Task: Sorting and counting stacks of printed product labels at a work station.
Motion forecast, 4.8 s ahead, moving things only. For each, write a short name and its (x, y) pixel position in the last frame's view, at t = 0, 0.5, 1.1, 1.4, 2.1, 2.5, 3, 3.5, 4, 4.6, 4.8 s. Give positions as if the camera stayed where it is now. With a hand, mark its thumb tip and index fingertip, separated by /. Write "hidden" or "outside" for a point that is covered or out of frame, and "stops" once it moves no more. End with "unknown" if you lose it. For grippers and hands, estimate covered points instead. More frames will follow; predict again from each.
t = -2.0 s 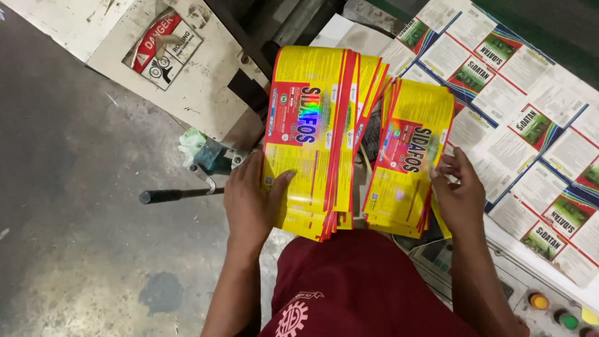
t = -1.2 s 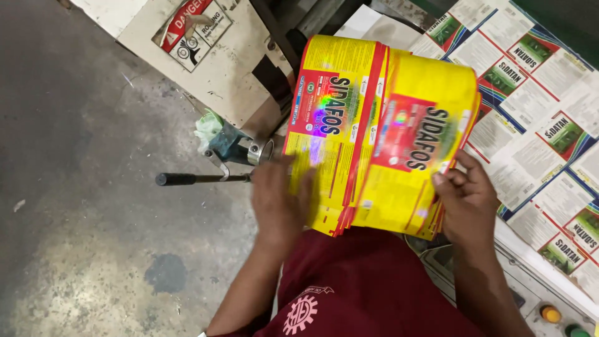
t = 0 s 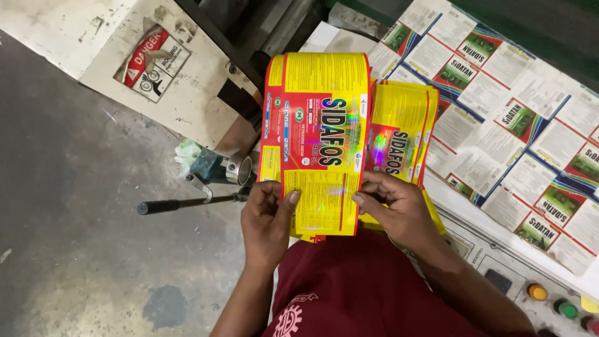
yellow and red SIDAFOS label: (324, 139) (333, 141) (321, 176) (330, 166) (339, 157) (344, 155) (365, 146) (396, 136) (407, 137) hidden hidden
yellow and red SIDAFOS label: hidden (304, 84) (304, 84) (304, 84) (304, 84) (304, 84) (304, 84) (304, 84) (346, 141) (412, 139) (397, 148)
left hand: (295, 195)/(287, 192) (303, 202)/(294, 201) (298, 194)/(290, 173) (276, 172)/(272, 160) (258, 166)/(247, 158) (247, 168)/(237, 162) (250, 167)/(240, 157) (283, 182)/(258, 161) (308, 194)/(302, 185) (285, 179)/(252, 158) (288, 178)/(262, 158)
right hand: (357, 200)/(354, 175) (365, 202)/(362, 179) (398, 190)/(389, 177) (410, 172)/(399, 147) (424, 170)/(421, 143) (427, 167)/(426, 140) (440, 167)/(443, 154) (417, 193)/(419, 191) (401, 189)/(398, 172) (426, 172)/(426, 157) (418, 175)/(434, 154)

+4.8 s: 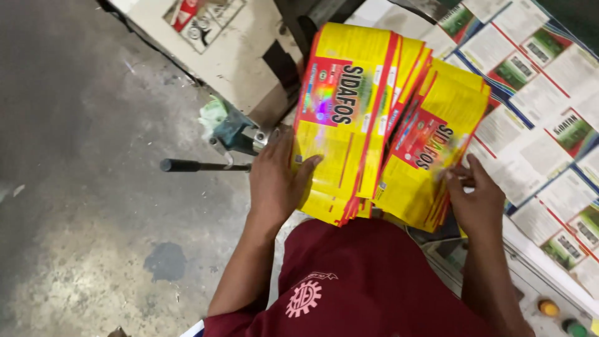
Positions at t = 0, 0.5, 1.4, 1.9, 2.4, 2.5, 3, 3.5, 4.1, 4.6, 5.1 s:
yellow and red SIDAFOS label: (430, 144) (439, 134) hidden hidden hidden hidden hidden hidden hidden hidden hidden
yellow and red SIDAFOS label: (337, 106) (382, 113) (428, 145) (459, 151) stops
yellow and red SIDAFOS label: hidden (337, 99) (337, 99) (351, 107) (397, 125) (398, 121) (377, 139) (363, 152) (529, 130) (560, 178) (558, 178)
small bunch of yellow SIDAFOS labels: hidden hidden hidden hidden (328, 99) (328, 99) (328, 99) (328, 99) (328, 99) (328, 99) (346, 121)
left hand: (319, 158)/(295, 134) (333, 170)/(321, 161) (311, 152)/(293, 135) (310, 154)/(298, 147) (334, 175)/(324, 170) (335, 175)/(327, 169) (331, 163)/(327, 155) (316, 125)/(306, 95) (295, 135)/(279, 117) (317, 161)/(292, 131) (314, 162)/(302, 159)
right hand: (448, 175)/(469, 156) (408, 178)/(406, 155) (441, 180)/(462, 159) (402, 175)/(409, 153) (405, 178)/(407, 157) (406, 177)/(406, 154) (406, 179)/(403, 157) (411, 181)/(407, 166) (546, 182)/(548, 176) (584, 220)/(577, 220) (492, 177)/(500, 160)

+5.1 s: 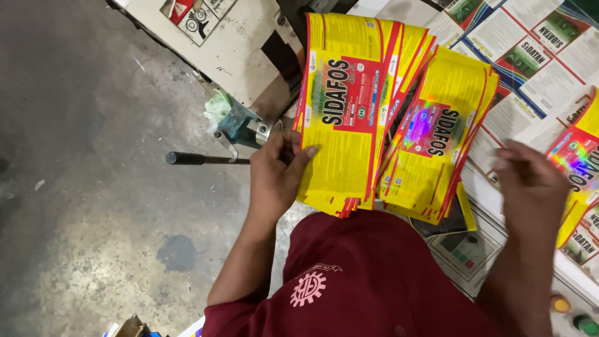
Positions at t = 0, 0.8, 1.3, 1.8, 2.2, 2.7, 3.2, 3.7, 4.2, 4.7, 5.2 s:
small bunch of yellow SIDAFOS labels: (343, 103) (394, 132) (393, 128) (388, 135) (386, 130) (387, 138) (392, 137) (401, 116) (403, 107) (414, 102) (567, 177)
left hand: (313, 148)/(301, 145) (340, 171)/(342, 174) (337, 167)/(339, 168) (345, 165)/(347, 146) (333, 107)/(325, 84) (336, 106)/(324, 80) (333, 101)/(325, 71) (354, 109)/(355, 78) (356, 107)/(353, 76) (357, 112)/(352, 81) (311, 129)/(288, 105)
right hand: (499, 162)/(507, 144) (414, 163)/(419, 143) (423, 160)/(426, 139) (416, 162)/(419, 133) (422, 162)/(424, 132) (425, 164)/(427, 135) (427, 159)/(430, 133) (429, 144)/(437, 111) (433, 136)/(443, 108) (449, 131)/(461, 105) (579, 193)/(585, 184)

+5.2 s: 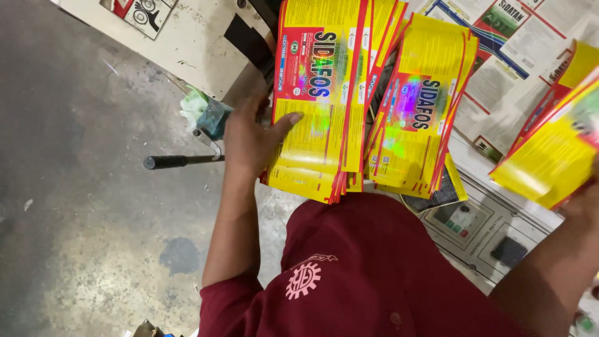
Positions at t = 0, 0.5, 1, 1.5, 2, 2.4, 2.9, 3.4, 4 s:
small bunch of yellow SIDAFOS labels: (562, 139) (550, 137) (565, 137) stops
yellow and red SIDAFOS label: (313, 80) (303, 80) (311, 76) (353, 82) (341, 103) (337, 130) (341, 132) (343, 116) (346, 108)
left hand: (294, 116)/(267, 94) (285, 117)/(269, 112) (273, 114)/(270, 106) (311, 126)/(309, 112) (301, 111)/(296, 94) (280, 105)/(269, 83) (285, 106)/(275, 78) (302, 108)/(290, 70) (300, 105)/(291, 70)
right hand: (575, 154)/(580, 144) (564, 167)/(574, 164) (440, 134)/(455, 108) (381, 143)/(378, 118) (392, 152)/(386, 133) (401, 161)/(395, 145) (405, 163)/(398, 147) (406, 149)/(401, 129) (403, 147)/(399, 129)

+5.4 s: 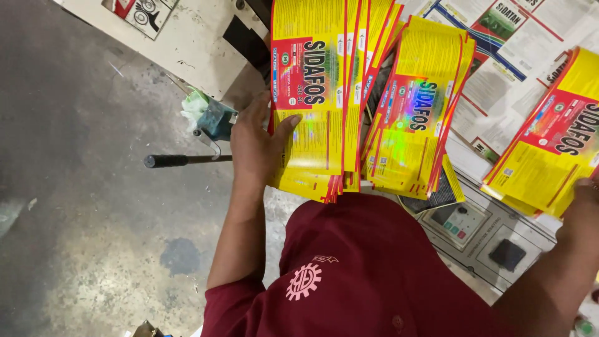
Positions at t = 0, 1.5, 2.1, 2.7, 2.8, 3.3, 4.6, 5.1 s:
yellow and red SIDAFOS label: (307, 84) (360, 93) (427, 93) hidden hidden hidden hidden hidden
yellow and red SIDAFOS label: hidden (306, 101) (324, 106) (426, 101) (431, 105) (418, 119) stops
yellow and red SIDAFOS label: hidden hidden hidden (316, 83) (316, 83) (315, 76) (352, 71) (340, 115)
left hand: (296, 119)/(274, 91) (315, 123)/(314, 115) (306, 122)/(306, 112) (303, 116)/(282, 99) (302, 119)/(269, 95) (292, 114)/(278, 107) (309, 125)/(312, 114) (291, 118)/(283, 95)
right hand: (585, 184)/(579, 180) (394, 131)/(402, 111) (460, 113)/(467, 103) (445, 131)/(454, 114) (452, 130)/(462, 113) (432, 133)/(453, 106) (390, 140)/(386, 110) (416, 158)/(410, 134)

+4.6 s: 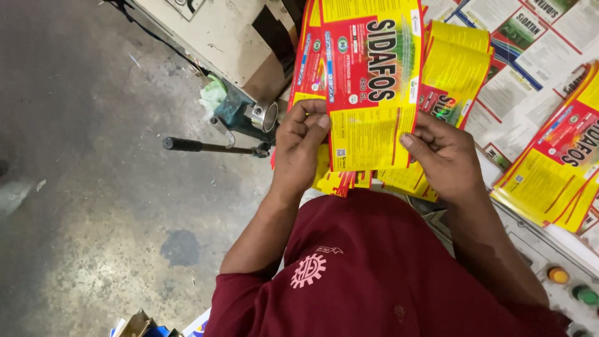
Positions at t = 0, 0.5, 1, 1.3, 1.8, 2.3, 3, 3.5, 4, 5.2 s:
yellow and red SIDAFOS label: (373, 68) (357, 111) (366, 117) (366, 119) (594, 109) (574, 141) (572, 148) stops
yellow and red SIDAFOS label: (310, 67) (310, 67) (310, 67) (310, 67) (310, 67) (337, 70) (353, 90) (351, 109) (351, 114) (338, 111)
left hand: (326, 119)/(329, 108) (309, 110)/(303, 88) (295, 101)/(286, 76) (289, 98)/(277, 75) (313, 108)/(284, 83) (309, 104)/(296, 90) (323, 113)/(316, 97) (302, 100)/(294, 80) (293, 99)/(285, 78) (265, 81)/(254, 69)
right hand: (403, 139)/(401, 110) (427, 159)/(421, 136) (439, 161)/(435, 139) (444, 162)/(441, 144) outside (587, 192)/(591, 193) (402, 158)/(403, 124) (411, 167)/(408, 135) (417, 167)/(415, 138) (420, 165)/(421, 132)

